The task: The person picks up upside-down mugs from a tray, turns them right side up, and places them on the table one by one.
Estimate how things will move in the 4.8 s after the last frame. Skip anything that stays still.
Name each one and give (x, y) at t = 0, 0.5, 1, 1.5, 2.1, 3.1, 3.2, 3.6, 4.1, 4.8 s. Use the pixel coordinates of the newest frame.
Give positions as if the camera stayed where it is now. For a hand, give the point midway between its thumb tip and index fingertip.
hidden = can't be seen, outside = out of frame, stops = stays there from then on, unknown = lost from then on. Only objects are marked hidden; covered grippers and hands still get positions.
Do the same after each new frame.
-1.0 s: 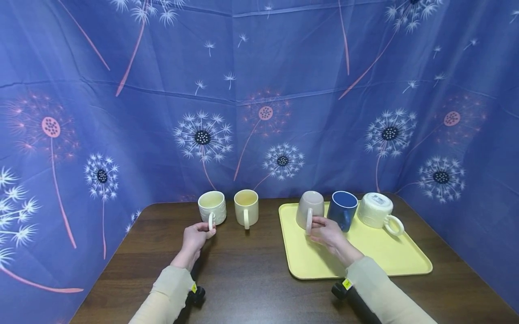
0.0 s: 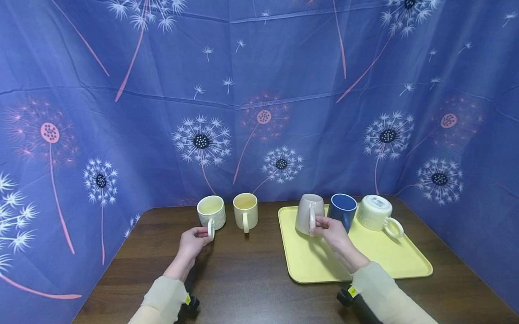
gray-beige mug: (310, 215) (309, 216) (310, 217) (310, 220) (311, 222) (299, 231) (298, 232) (293, 238) (290, 251) (287, 266)
left hand: (213, 237) (211, 234) (217, 231) (223, 229) (233, 225) (254, 226) (256, 226) (269, 229) (278, 233) (287, 245)
right hand: (317, 226) (318, 222) (320, 218) (321, 220) (323, 220) (317, 230) (316, 231) (311, 234) (304, 241) (297, 251)

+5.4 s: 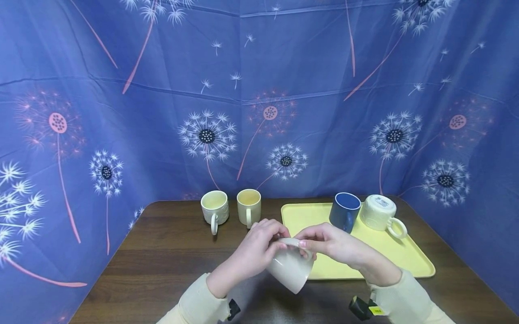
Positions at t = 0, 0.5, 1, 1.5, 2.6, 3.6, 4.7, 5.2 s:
gray-beige mug: (291, 266) (290, 264) (287, 260) (286, 258) (292, 256) (301, 261) (304, 275) (304, 276)
left hand: (294, 245) (291, 243) (287, 241) (283, 240) (285, 242) (286, 251) (294, 271) (295, 272)
right hand: (301, 249) (300, 245) (300, 237) (300, 240) (304, 239) (300, 243) (298, 261) (299, 261)

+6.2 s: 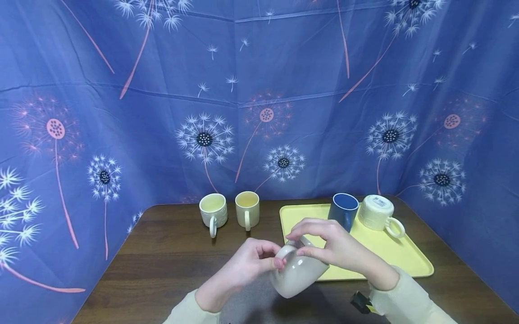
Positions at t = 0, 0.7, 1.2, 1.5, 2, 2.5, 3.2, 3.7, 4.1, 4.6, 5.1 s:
gray-beige mug: (298, 269) (286, 249) (270, 237) (259, 231) (237, 218) (216, 211) (194, 207) (183, 209) (179, 211) stops
left hand: (292, 266) (278, 254) (259, 242) (249, 237) (226, 228) (206, 220) (186, 214) (177, 213) stops
right hand: (298, 249) (323, 224) (335, 218) (343, 215) (359, 209) (371, 202) (388, 201) (394, 206) (398, 211) (403, 217) (405, 221)

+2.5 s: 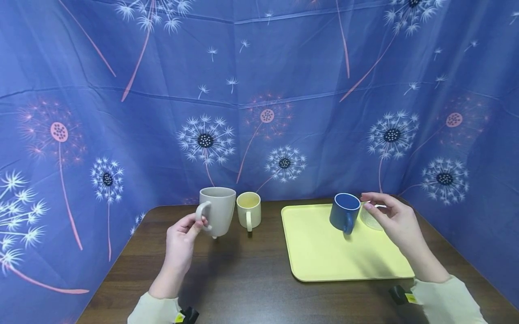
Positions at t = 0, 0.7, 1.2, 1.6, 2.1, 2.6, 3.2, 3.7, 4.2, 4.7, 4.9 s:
gray-beige mug: (217, 212) (195, 208) (184, 209) (180, 211) stops
left hand: (207, 221) (188, 215) (179, 214) (175, 212) (175, 213) (179, 213) (180, 219) (177, 227) (177, 231) stops
right hand: (372, 202) (390, 201) (395, 205) (400, 211) (405, 217) (407, 221) (411, 226) (412, 231) (413, 231) (412, 235) (412, 236)

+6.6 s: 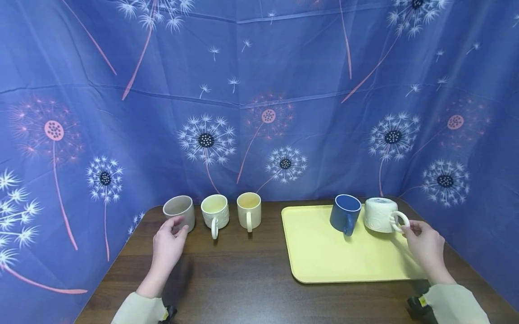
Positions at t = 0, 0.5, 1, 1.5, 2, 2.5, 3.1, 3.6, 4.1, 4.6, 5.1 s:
white embossed mug: (381, 215) (383, 217) (383, 221) (385, 228) (387, 233) (384, 230) (375, 227) (361, 232) (348, 241) (333, 254) (322, 266)
left hand: (186, 223) (201, 224) (220, 225) (227, 227) (226, 225) (229, 225) (242, 229) (248, 230) (252, 227) (269, 234) (289, 245)
right hand: (416, 227) (418, 221) (418, 217) (414, 214) (410, 210) (405, 205) (395, 200) (379, 202) (362, 209) (343, 220) (330, 236)

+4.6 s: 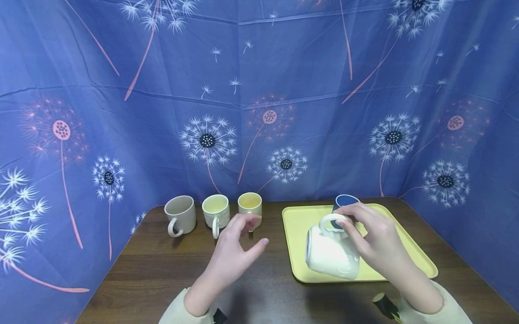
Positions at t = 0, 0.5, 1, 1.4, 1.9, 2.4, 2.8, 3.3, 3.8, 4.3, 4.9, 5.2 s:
white embossed mug: (332, 253) (322, 264) (312, 275) (306, 276) (304, 279) (301, 277) (299, 274) (299, 271) (300, 271) (303, 269) (312, 268) (315, 269)
left hand: (269, 233) (289, 244) (303, 250) (303, 252) (301, 254) (300, 251) (297, 248) (294, 243) (294, 244) (291, 243) (293, 250) (294, 254)
right hand: (342, 220) (330, 235) (316, 247) (311, 248) (307, 248) (308, 245) (311, 246) (311, 247) (312, 247) (313, 244) (307, 244) (305, 246)

